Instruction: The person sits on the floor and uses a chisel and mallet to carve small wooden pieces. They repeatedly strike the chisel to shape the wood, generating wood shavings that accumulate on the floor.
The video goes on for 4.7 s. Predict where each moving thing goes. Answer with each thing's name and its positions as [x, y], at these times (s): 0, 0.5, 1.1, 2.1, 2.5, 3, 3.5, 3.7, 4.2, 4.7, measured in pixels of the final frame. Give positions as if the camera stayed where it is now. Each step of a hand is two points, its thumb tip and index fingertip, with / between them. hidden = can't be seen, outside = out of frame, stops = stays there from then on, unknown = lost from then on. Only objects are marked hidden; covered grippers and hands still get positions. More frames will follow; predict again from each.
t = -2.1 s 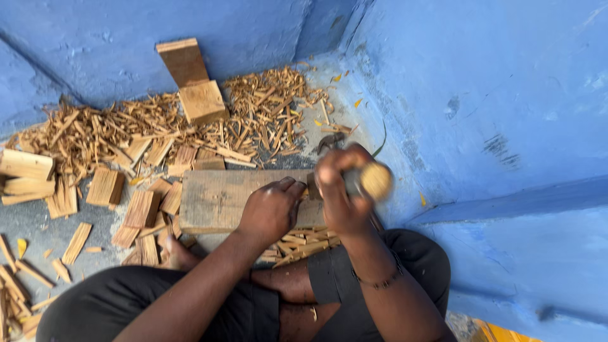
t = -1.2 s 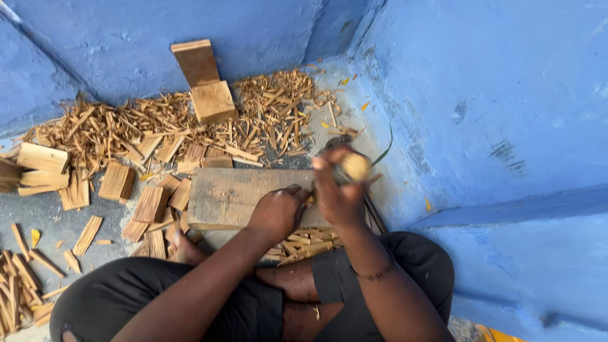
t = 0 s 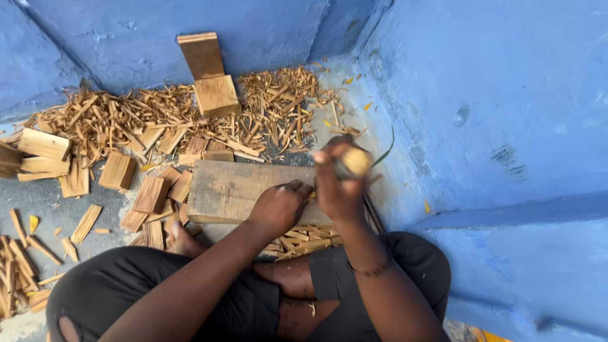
wide chisel with round wooden handle: [343, 168] [339, 163] [362, 154] [351, 168] [355, 166] [370, 173] [365, 168] [366, 169] [353, 172] [355, 178]
right hand: [320, 160]/[331, 160] [320, 147]/[329, 154] [348, 139]/[354, 142] [330, 164]/[329, 165] [336, 166]/[332, 166] [355, 178]/[351, 169] [342, 165]/[343, 164] [342, 167]/[342, 168] [328, 164]/[335, 169] [331, 166]/[343, 169]

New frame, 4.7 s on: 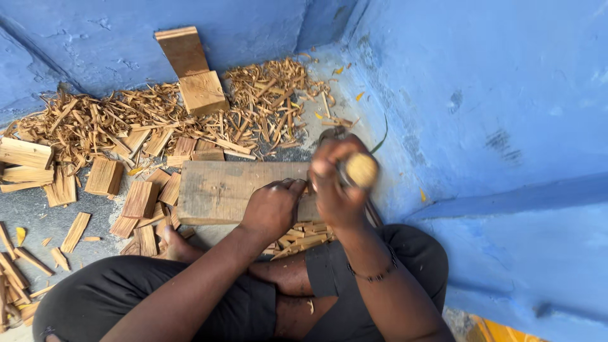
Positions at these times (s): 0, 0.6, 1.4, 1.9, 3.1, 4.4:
wide chisel with round wooden handle: [345, 174] [348, 173] [323, 161] [363, 143] [343, 164] [335, 157]
right hand: [319, 163]/[332, 165] [322, 161]/[336, 165] [299, 145]/[309, 159] [358, 122]/[364, 128] [321, 152]/[326, 156] [311, 157]/[315, 158]

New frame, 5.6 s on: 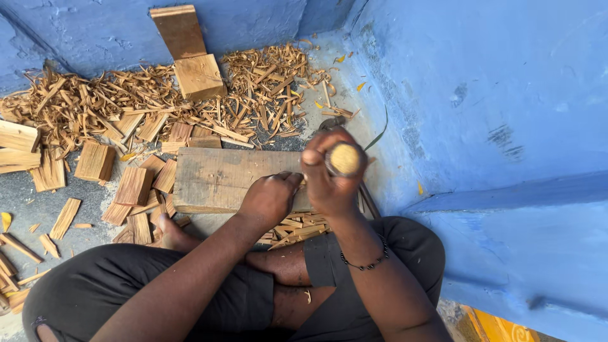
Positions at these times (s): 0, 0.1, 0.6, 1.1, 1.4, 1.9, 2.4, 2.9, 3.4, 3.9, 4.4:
wide chisel with round wooden handle: [333, 164] [350, 168] [364, 165] [336, 158] [332, 150] [315, 152] [346, 149] [339, 147] [339, 145] [344, 152] [351, 160]
left hand: [288, 189]/[298, 177] [290, 188]/[299, 176] [290, 187]/[301, 175] [288, 189]/[296, 180] [290, 189]/[295, 180] [289, 190]/[294, 180] [286, 174]/[286, 169] [282, 170]/[278, 173] [302, 190]/[293, 181] [298, 190]/[296, 182] [299, 195]/[300, 183]
right hand: [304, 149]/[319, 155] [331, 161]/[336, 162] [357, 154]/[356, 159] [314, 138]/[323, 151] [311, 135]/[316, 144] [294, 139]/[305, 151] [339, 123]/[336, 131] [330, 121]/[326, 130] [325, 121]/[323, 134] [332, 130]/[334, 144] [341, 143]/[338, 152]

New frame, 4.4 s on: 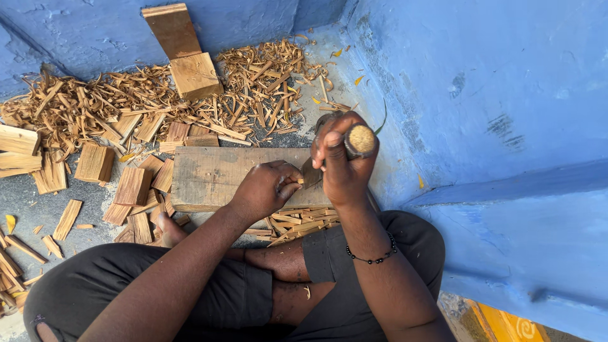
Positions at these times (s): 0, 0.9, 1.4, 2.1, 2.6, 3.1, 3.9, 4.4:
right hand: [332, 133]/[332, 144] [325, 150]/[331, 155] [316, 140]/[325, 148] [315, 128]/[321, 140] [319, 131]/[324, 143] [325, 130]/[328, 141] [326, 131]/[329, 142] [331, 127]/[334, 139]

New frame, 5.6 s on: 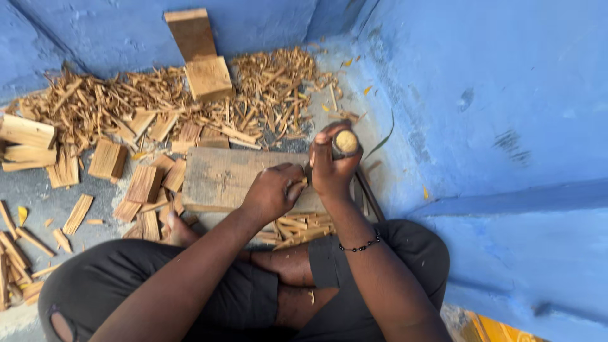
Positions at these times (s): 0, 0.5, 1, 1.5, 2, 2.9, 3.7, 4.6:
wide chisel with round wooden handle: [335, 153] [335, 158] [344, 155] [346, 151] [334, 158] [338, 147] [331, 157] [337, 168]
left hand: [303, 187]/[301, 178] [298, 185]/[296, 177] [298, 186]/[295, 177] [300, 186]/[297, 176] [299, 183]/[296, 172] [294, 169]/[289, 165] [298, 170]/[290, 170] [297, 172]/[289, 171]
right hand: [318, 132]/[325, 139] [319, 138]/[325, 147] [332, 142]/[335, 146] [335, 134]/[339, 141] [319, 141]/[323, 149] [329, 124]/[331, 134] [320, 149]/[329, 155] [323, 166]/[333, 167]

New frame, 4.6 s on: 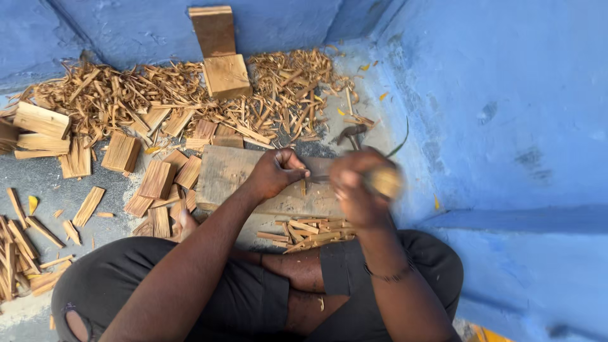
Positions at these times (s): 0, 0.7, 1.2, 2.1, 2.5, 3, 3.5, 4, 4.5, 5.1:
wide chisel with round wooden handle: [356, 177] [342, 165] [346, 165] [350, 168] [338, 177] [340, 180] [345, 182] [330, 171] [340, 166] [327, 168]
left hand: [307, 174]/[299, 173] [308, 174]/[298, 172] [305, 174]/[298, 171] [304, 175]/[301, 171] [305, 177]/[301, 173] [308, 179]/[304, 176] [310, 176]/[307, 174] [300, 167]/[293, 161] [302, 170]/[295, 169] [300, 169]/[295, 169]
right hand: [344, 173]/[352, 175] [328, 156]/[336, 161] [328, 161]/[337, 165] [336, 158]/[343, 164] [324, 173]/[329, 177] [322, 175]/[329, 178] [329, 181]/[336, 186] [316, 170]/[324, 171] [323, 161]/[329, 167] [312, 160]/[321, 164]

